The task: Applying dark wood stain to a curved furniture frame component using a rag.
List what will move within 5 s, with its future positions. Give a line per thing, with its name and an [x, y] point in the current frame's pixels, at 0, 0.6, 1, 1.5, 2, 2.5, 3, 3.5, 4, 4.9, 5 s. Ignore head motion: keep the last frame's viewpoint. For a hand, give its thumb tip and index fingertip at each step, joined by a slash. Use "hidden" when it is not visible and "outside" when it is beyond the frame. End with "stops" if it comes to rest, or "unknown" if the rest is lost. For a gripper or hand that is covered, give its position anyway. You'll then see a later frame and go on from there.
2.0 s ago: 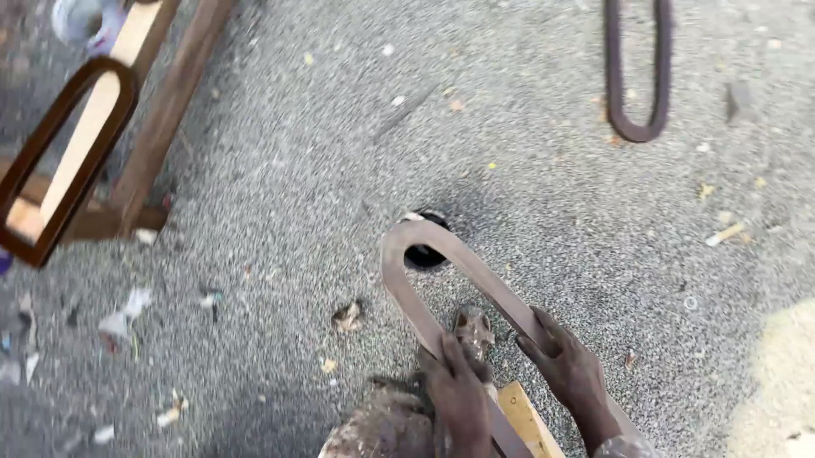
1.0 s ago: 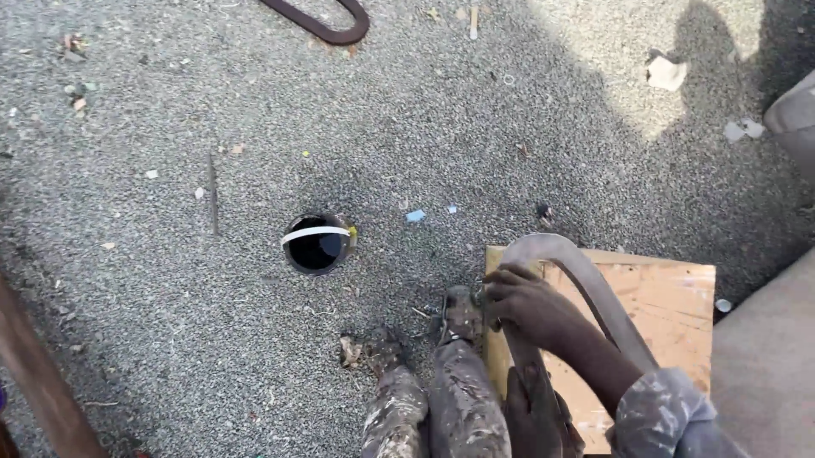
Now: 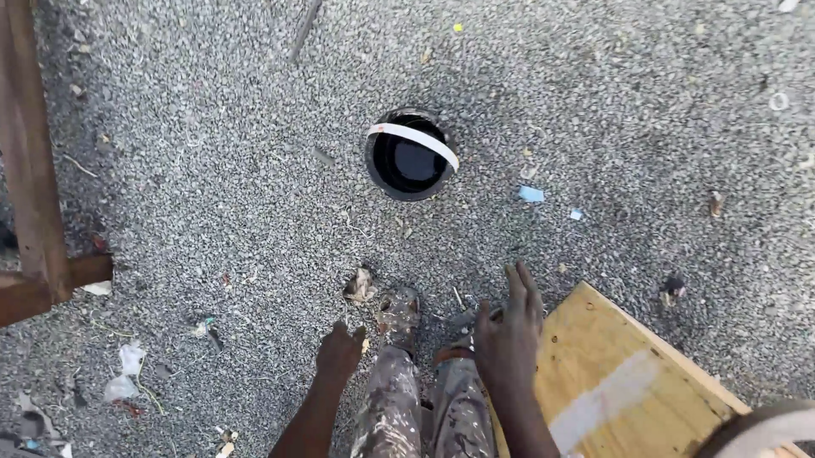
yellow stain can with white handle: [410, 155] [352, 175] [168, 168] [94, 122] [108, 118] [127, 127] stops
stained crumpled rag: [360, 286] [294, 310] [106, 262] [45, 173] [127, 129] [116, 143] outside hidden hidden outside outside
glossy dark brown arched wooden frame piece: outside outside outside outside outside outside outside outside outside [3, 247] [9, 253]
left hand: [361, 327]/[347, 332] [281, 298]/[305, 313] [99, 261]/[120, 259] [38, 171]/[55, 168] [131, 136]/[142, 138] [125, 146]/[128, 153] outside outside outside outside outside
right hand: [483, 303]/[509, 269] [326, 184]/[352, 180] [154, 157]/[197, 173] [86, 133]/[111, 146] [113, 129]/[152, 147] [145, 137]/[152, 151] [10, 165]/[31, 166] outside outside outside/[4, 202] outside/[4, 213]

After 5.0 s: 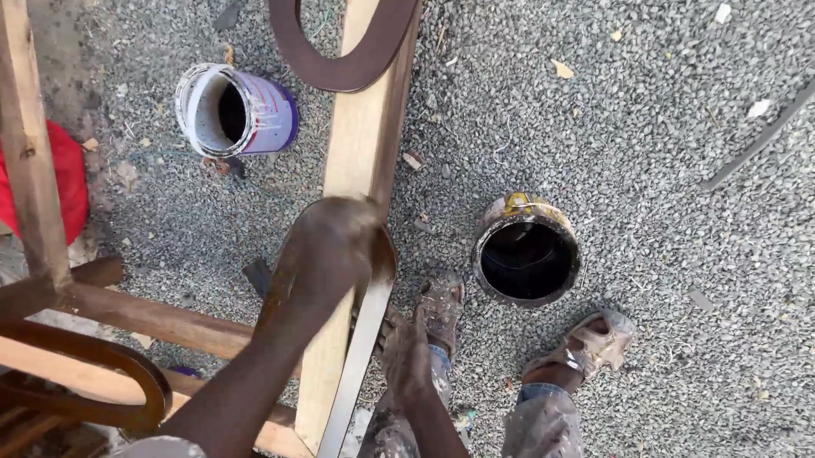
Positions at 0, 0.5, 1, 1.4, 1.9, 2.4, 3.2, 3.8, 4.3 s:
stained crumpled rag: [354, 219] [317, 211] [274, 266] [288, 206] [378, 242] [426, 268] [388, 397] [381, 367] [374, 336]
glossy dark brown arched wooden frame piece: [325, 333] [328, 333] [336, 344] [334, 346] [330, 336] [312, 311] [306, 302] [301, 307] [304, 309]
left hand: [368, 241]/[379, 222] [321, 187]/[316, 182] [274, 244]/[275, 248] [310, 223]/[305, 221] [369, 249]/[376, 254] [402, 292]/[408, 289] [379, 382]/[371, 393] [360, 315]/[371, 317] [364, 356]/[373, 345]
right hand: [409, 349]/[385, 327] [376, 317]/[384, 302] [348, 332]/[401, 305] [345, 335]/[404, 308] [340, 353]/[378, 319] outside/[326, 452] outside/[344, 455] outside/[350, 446] outside

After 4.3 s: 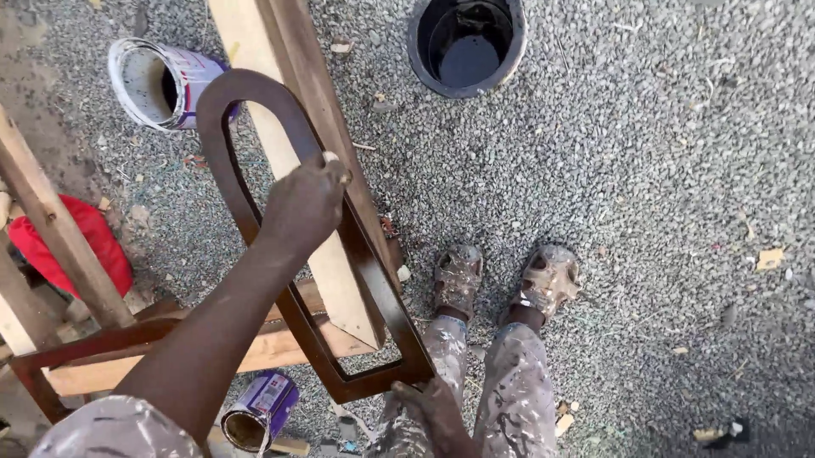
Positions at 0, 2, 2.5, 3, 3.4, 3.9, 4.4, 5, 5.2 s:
stained crumpled rag: [334, 165] [396, 316] [362, 382] [251, 235] [241, 234] [229, 233] [340, 426] outside outside
glossy dark brown arched wooden frame piece: [312, 239] [299, 243] [290, 242] [286, 243] [290, 236] [288, 237] [294, 232] [303, 255] [303, 255]
left hand: [333, 190]/[341, 180] [398, 327]/[406, 321] [371, 404]/[360, 392] [258, 255]/[262, 240] [192, 144]/[206, 139] [237, 250]/[241, 241] [344, 451]/[350, 435] outside/[287, 453] outside
right hand: [396, 377]/[421, 360] [460, 344]/[436, 393] [445, 348]/[444, 341] [433, 403]/[446, 409] [440, 406]/[446, 414] [439, 345]/[438, 350] [449, 349]/[449, 351] [416, 389]/[436, 390] [409, 410]/[414, 407]

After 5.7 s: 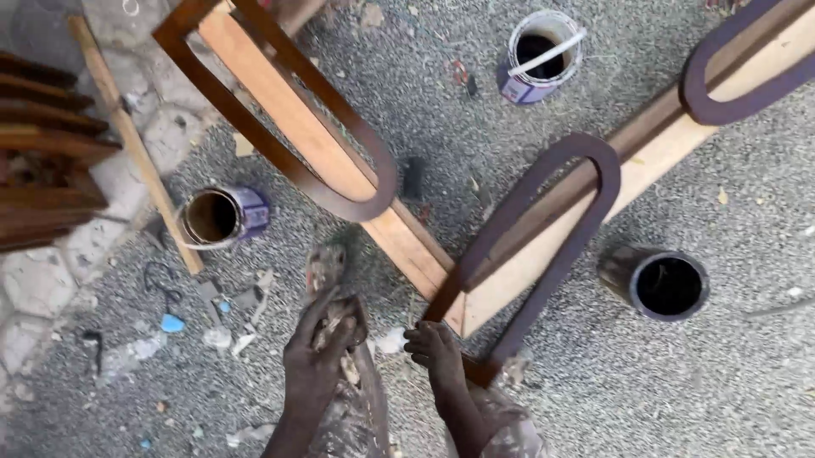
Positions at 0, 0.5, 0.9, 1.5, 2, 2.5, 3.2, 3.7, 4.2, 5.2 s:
yellow stain can with white handle: [657, 282] [657, 282] [657, 282] [657, 282] [657, 282] [657, 282] [657, 282] [657, 282] [664, 283] outside
stained crumpled rag: [344, 333] [175, 186] [164, 175] [191, 168] [260, 233] [423, 315] [546, 439] [678, 332] [680, 260] outside
left hand: [351, 323]/[337, 291] [182, 178]/[191, 169] [166, 165]/[178, 156] [194, 166]/[206, 153] [274, 230]/[283, 215] [426, 324]/[440, 306] [563, 444]/[563, 417] [698, 333]/[695, 317] [704, 256]/[684, 243] outside
right hand: [427, 326]/[416, 327] [329, 201]/[326, 207] [295, 159]/[288, 177] [389, 210]/[365, 216] [405, 248]/[389, 249] [444, 332]/[422, 319] outside/[516, 450] [635, 357]/[606, 348] [715, 320]/[664, 323] outside

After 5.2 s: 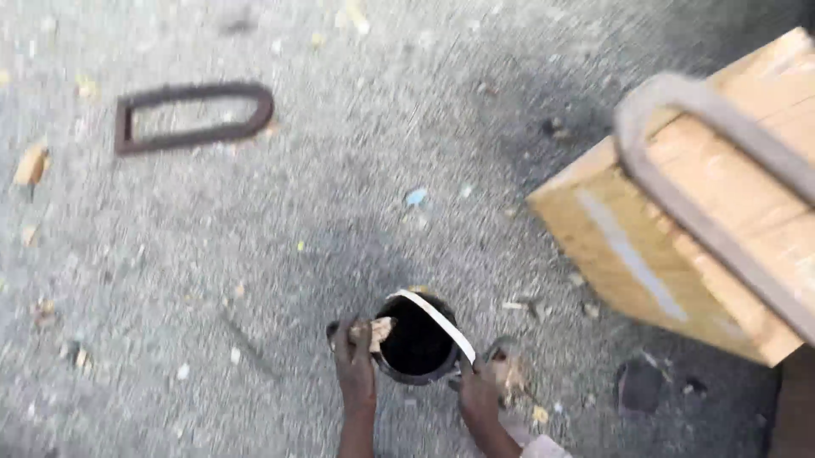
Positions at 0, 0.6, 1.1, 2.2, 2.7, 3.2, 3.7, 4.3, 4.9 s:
long arched wooden frame piece: [739, 197] [739, 197] [739, 197] [739, 197] [753, 214] [748, 159] [743, 164] [711, 163] [705, 163]
yellow stain can with white handle: [416, 336] [456, 227] [479, 198] [495, 200] stops
stained crumpled rag: [369, 333] [394, 207] [479, 204] [508, 237] [655, 261] [732, 123] [675, 110] [690, 159] [671, 116]
left hand: [363, 322]/[356, 310] [425, 201]/[421, 203] [486, 208]/[482, 204] [519, 217]/[514, 221] [647, 239]/[634, 230] [751, 134]/[743, 127] [685, 126]/[688, 124] [700, 182]/[700, 175] [671, 135]/[676, 130]
right hand: [458, 364]/[459, 348] [496, 235]/[490, 233] [519, 206]/[518, 214] [586, 246]/[575, 256] [751, 275]/[768, 248] outside outside outside outside

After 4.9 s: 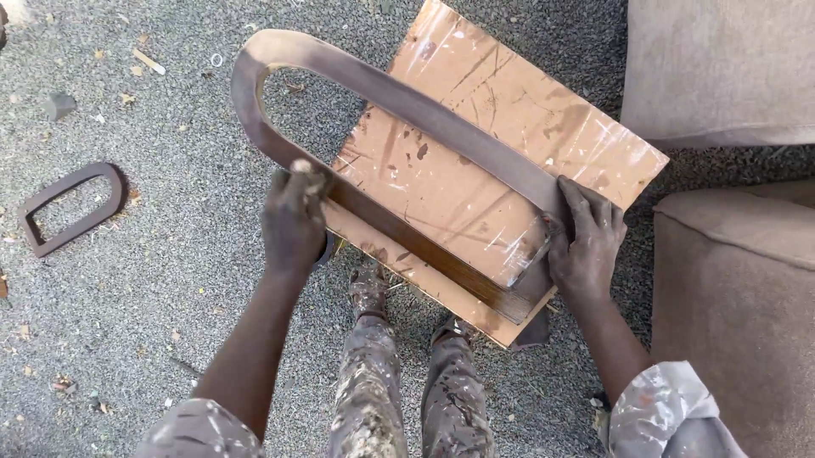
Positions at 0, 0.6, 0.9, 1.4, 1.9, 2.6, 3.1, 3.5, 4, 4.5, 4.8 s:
long arched wooden frame piece: [405, 181] [414, 188] [404, 172] [414, 170] [424, 171] [414, 175] [421, 168] [417, 178] [420, 177] [415, 166] [406, 177]
stained crumpled rag: [308, 178] [226, 107] [239, 104] [319, 60] [405, 82] [335, 65] [573, 191] [544, 174] [588, 231] [548, 166] [464, 148]
left hand: [317, 195]/[323, 187] [234, 112]/[234, 101] [244, 121]/[243, 106] [317, 68]/[310, 54] [392, 106]/[398, 82] [340, 90]/[346, 75] [558, 207]/[570, 190] [553, 187]/[554, 173] [576, 245]/[586, 228] [549, 216]/[568, 181] [459, 194]/[480, 158]
right hand: [547, 216]/[562, 183] [365, 100]/[358, 43] [356, 107]/[344, 50] [371, 107]/[376, 39] [493, 89]/[510, 60] [605, 143]/[614, 119] [676, 197]/[672, 177] [523, 291]/[583, 275] [523, 281]/[583, 264] [517, 289]/[579, 270] [508, 276]/[578, 263]

